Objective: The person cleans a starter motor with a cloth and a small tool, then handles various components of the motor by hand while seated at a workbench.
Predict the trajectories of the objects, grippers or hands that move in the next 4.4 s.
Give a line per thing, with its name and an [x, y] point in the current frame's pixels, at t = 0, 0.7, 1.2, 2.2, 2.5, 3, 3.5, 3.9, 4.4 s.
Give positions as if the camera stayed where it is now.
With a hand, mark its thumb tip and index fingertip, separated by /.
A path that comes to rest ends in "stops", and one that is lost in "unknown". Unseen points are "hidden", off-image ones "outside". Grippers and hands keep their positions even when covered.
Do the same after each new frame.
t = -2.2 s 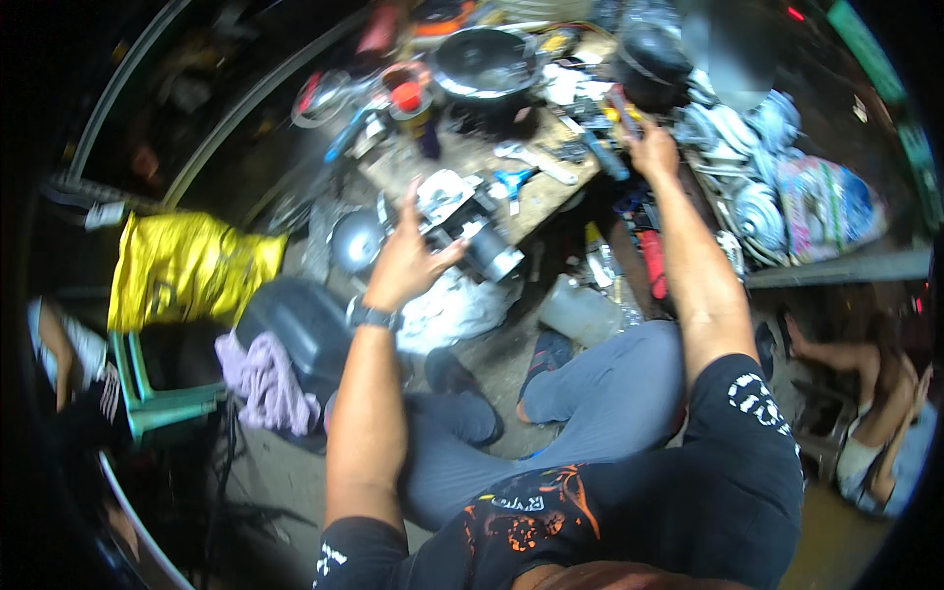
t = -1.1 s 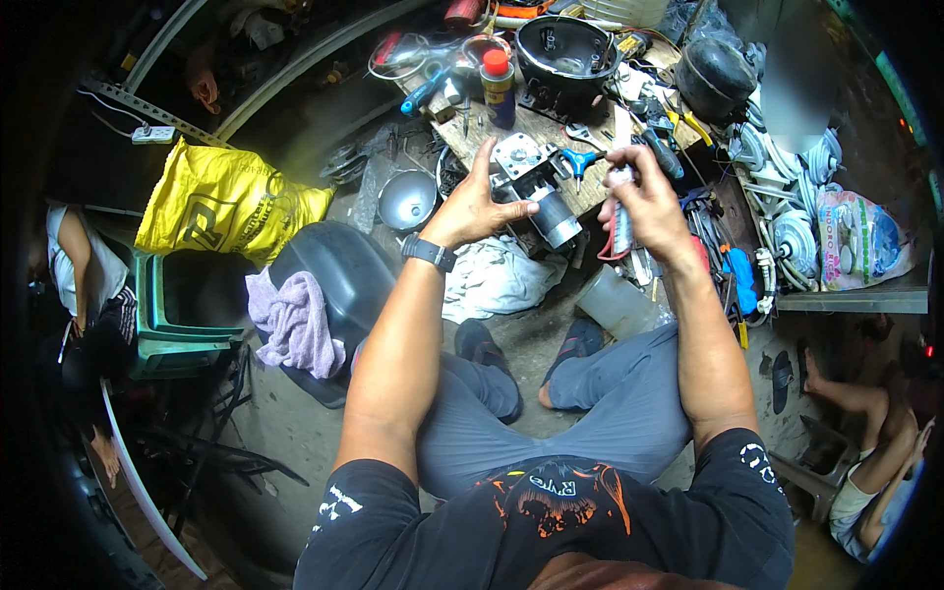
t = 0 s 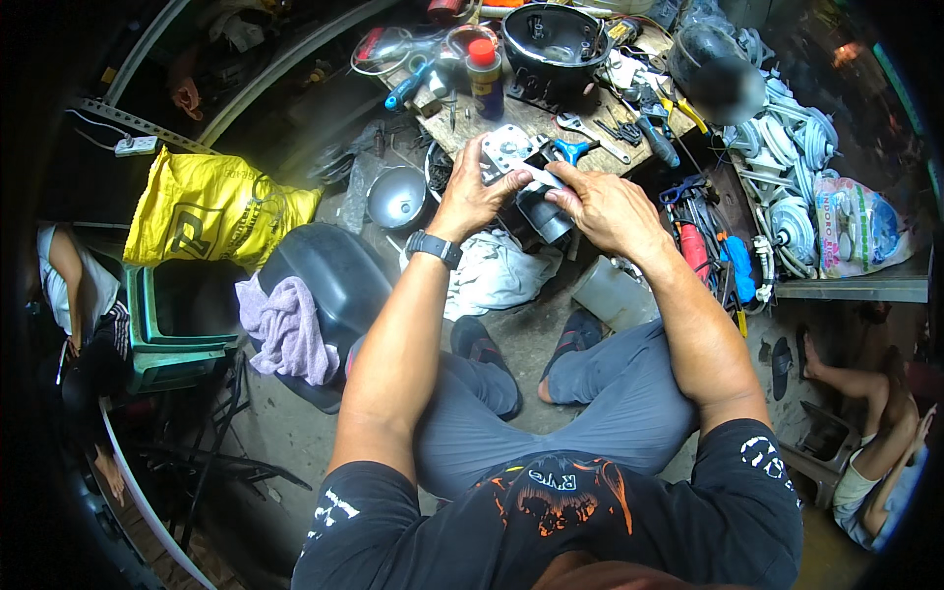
red-handled utility knife: [549, 180] [550, 176] [551, 175] [547, 170] [586, 157] [542, 169] [553, 161] [552, 179] [546, 175]
right hand: [552, 195]/[556, 171] [550, 194]/[565, 175] [551, 188]/[569, 175] [550, 179]/[568, 178] [583, 154]/[601, 157] [543, 183]/[562, 182] [547, 173]/[564, 173] [551, 186]/[565, 187] [546, 185]/[563, 193]

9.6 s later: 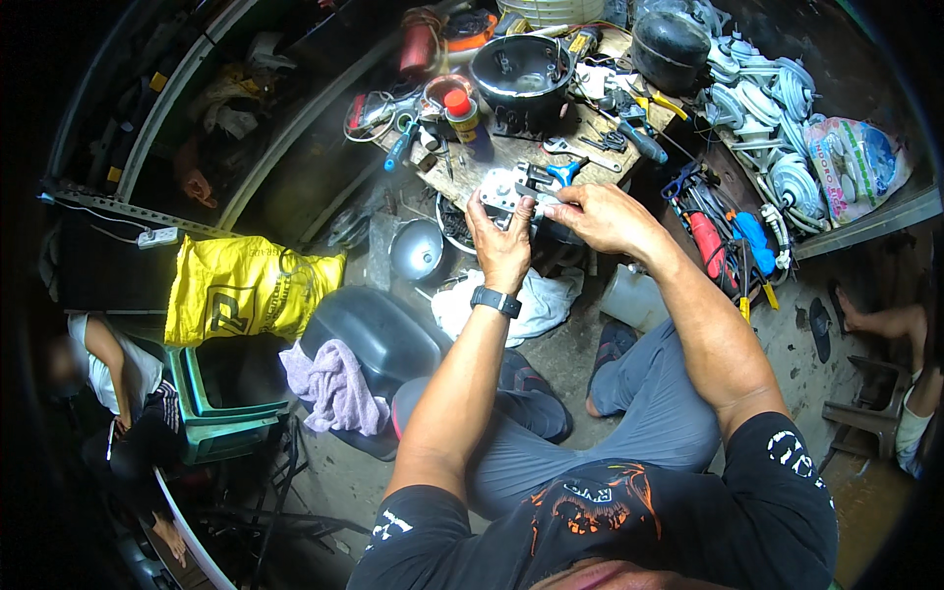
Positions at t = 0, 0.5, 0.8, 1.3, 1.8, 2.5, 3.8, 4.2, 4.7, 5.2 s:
red-handled utility knife: [546, 199] [542, 200] [542, 200] [543, 199] [543, 198] [542, 196] [540, 180] [541, 189] [540, 198] [538, 198]
right hand: [550, 211]/[564, 210] [551, 214]/[540, 190] [553, 211]/[539, 193] [552, 210]/[539, 192] [553, 209]/[541, 191] [553, 208]/[540, 187] [554, 203]/[540, 183] [556, 214]/[542, 190] stops

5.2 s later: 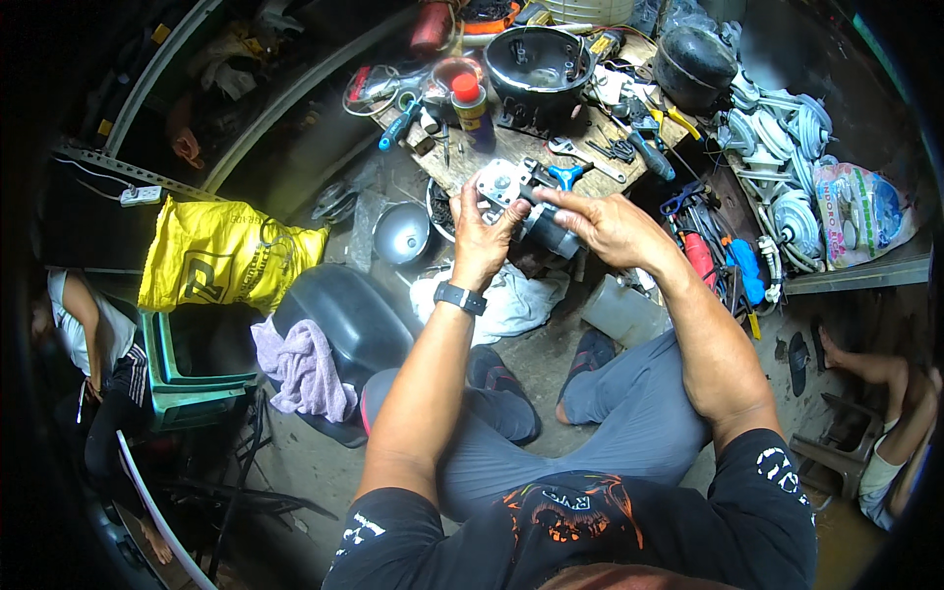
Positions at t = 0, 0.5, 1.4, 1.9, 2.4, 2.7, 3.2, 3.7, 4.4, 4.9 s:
red-handled utility knife: [538, 199] [543, 199] [536, 196] [561, 170] [563, 171] [564, 168] [567, 159] [562, 161] [561, 172] [560, 170]
left hand: [529, 205]/[484, 170] [528, 203]/[487, 165] [531, 203]/[488, 165] [527, 209]/[508, 160] [523, 201]/[504, 154] [525, 202]/[507, 155] [523, 201]/[505, 155] [524, 200]/[506, 155] [551, 179]/[510, 159] [552, 176]/[512, 160]
right hand: [560, 220]/[540, 194] [559, 219]/[542, 193] [556, 214]/[542, 190] [577, 183]/[550, 162] [580, 178]/[551, 163] [581, 176]/[553, 160] [585, 173]/[562, 155] [582, 179]/[560, 160] [576, 187]/[555, 164] [575, 184]/[556, 161]

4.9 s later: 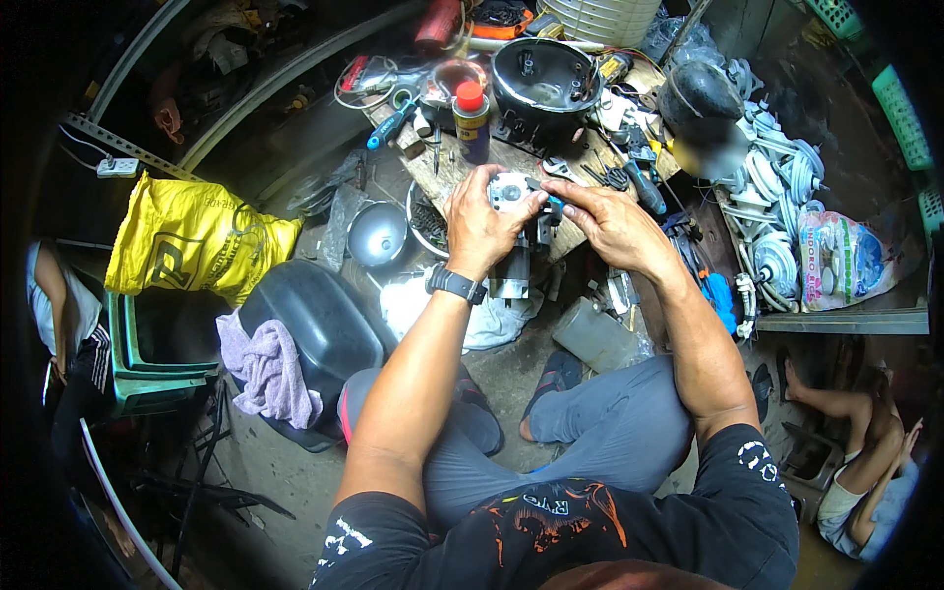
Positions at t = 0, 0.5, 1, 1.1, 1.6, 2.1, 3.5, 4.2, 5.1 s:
left hand: [543, 200]/[503, 178] [543, 201]/[504, 176] [544, 198]/[505, 178] [543, 199]/[504, 177] [550, 217]/[486, 180] [556, 223]/[488, 174] [547, 205]/[500, 164] [556, 222]/[487, 161] [542, 204]/[490, 162]
right hand: [566, 211]/[549, 185] [569, 214]/[548, 188] [566, 209]/[545, 183] [563, 203]/[544, 177] [571, 201]/[555, 175] [560, 185]/[546, 166] [567, 201]/[549, 186] [565, 214]/[548, 194] [554, 208]/[544, 192]

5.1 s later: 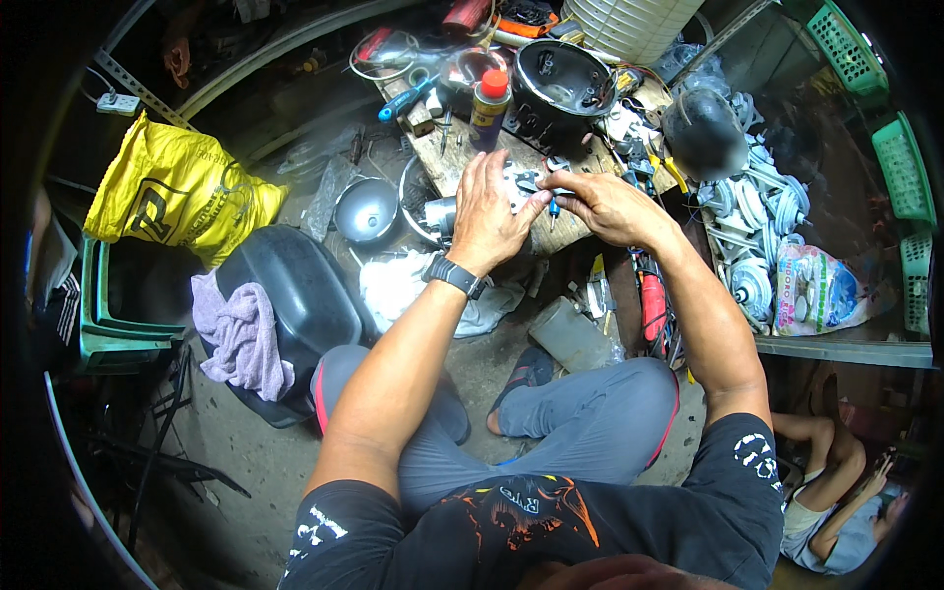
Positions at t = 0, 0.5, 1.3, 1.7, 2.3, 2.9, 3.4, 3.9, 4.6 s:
left hand: [545, 200]/[500, 153] [544, 203]/[496, 150] [536, 207]/[495, 151] [532, 197]/[497, 154] [533, 197]/[497, 151] [538, 195]/[493, 151] [524, 225]/[500, 154] [528, 232]/[505, 160] [532, 200]/[504, 160]

